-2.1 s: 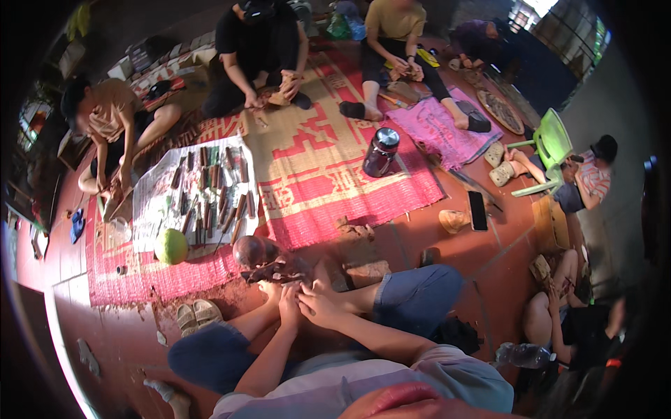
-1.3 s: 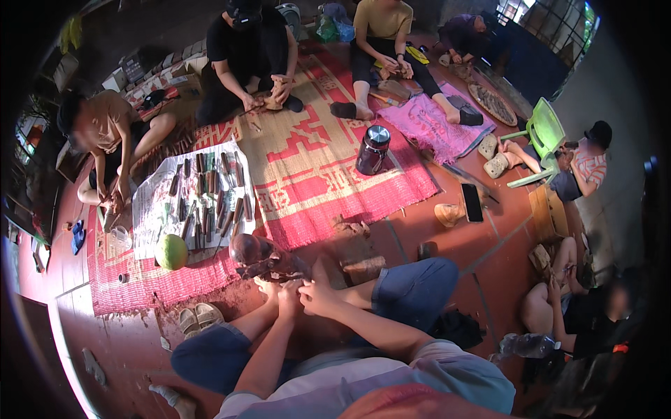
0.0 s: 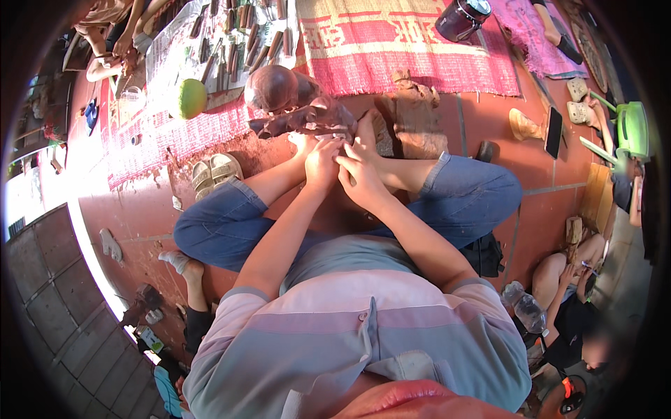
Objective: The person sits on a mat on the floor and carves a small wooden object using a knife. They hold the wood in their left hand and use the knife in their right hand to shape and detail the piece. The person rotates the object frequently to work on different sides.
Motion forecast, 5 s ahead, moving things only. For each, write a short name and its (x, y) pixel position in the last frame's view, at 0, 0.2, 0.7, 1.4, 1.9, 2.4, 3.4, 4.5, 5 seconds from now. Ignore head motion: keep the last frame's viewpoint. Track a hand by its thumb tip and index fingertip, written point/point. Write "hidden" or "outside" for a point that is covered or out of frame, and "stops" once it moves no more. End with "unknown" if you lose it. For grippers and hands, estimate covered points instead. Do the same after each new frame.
left hand: (338, 152)/(341, 141) (337, 148)/(340, 137) (336, 139)/(338, 127) (340, 148)/(343, 137) (334, 145)/(339, 134) (339, 138)/(341, 127) (340, 142)/(344, 131) (335, 146)/(338, 136) (338, 146)/(339, 136)

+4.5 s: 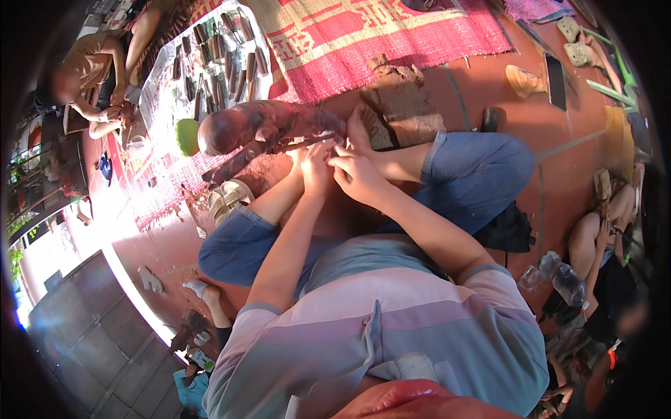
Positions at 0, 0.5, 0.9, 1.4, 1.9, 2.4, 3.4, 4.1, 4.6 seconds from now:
carving knife: (342, 168) (350, 167) (346, 164) (350, 170) (349, 164) (358, 187) (357, 145) (353, 146) (349, 156)
left hand: (330, 152)/(331, 140) (333, 150)/(332, 140) (333, 149)/(332, 138) (334, 151)/(336, 142) (333, 146)/(335, 134) (347, 178)/(348, 167) (339, 183)/(340, 176) (348, 181)/(348, 173) (348, 181)/(350, 174)
right hand: (338, 168)/(331, 161) (343, 165)/(335, 159) (338, 163)/(331, 155) (342, 166)/(337, 158) (343, 164)/(339, 153) (351, 186)/(347, 177) (342, 140)/(344, 137) (346, 147)/(348, 147) (345, 157)/(346, 155)

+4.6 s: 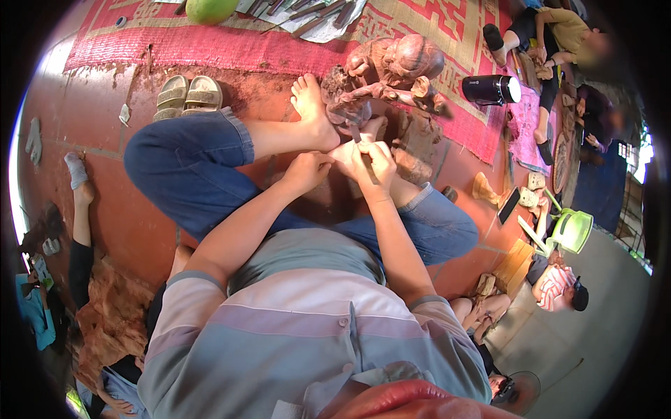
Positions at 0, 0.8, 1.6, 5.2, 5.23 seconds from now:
dark carved wooden statue: (385, 81) (385, 81) (385, 81) (350, 67) (352, 65)
carving knife: (362, 150) (356, 157) hidden (363, 190) (364, 191)
left hand: (328, 166)/(332, 160) (356, 141)/(372, 141) (351, 162)/(361, 166) (366, 101)/(307, 57) (372, 99)/(315, 54)
right hand: (357, 147)/(361, 147) (359, 141)/(358, 139) (342, 156)/(341, 147) (344, 179)/(350, 178) (345, 178)/(351, 178)

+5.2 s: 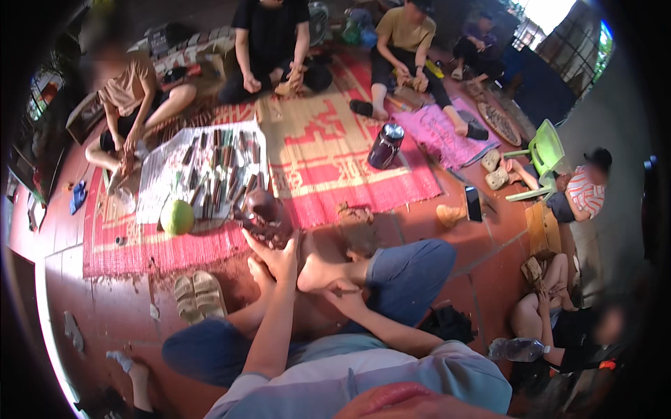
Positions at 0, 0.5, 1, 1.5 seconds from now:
carving knife: (344, 292) (329, 302) (327, 289) (322, 282)
left hand: (296, 231)/(248, 226) (291, 233)/(262, 214) (276, 261)/(257, 241) (259, 284)/(249, 297)
right hand: (324, 292)/(329, 290) (310, 302)/(315, 301) (309, 292)/(313, 291) (313, 280)/(312, 282)

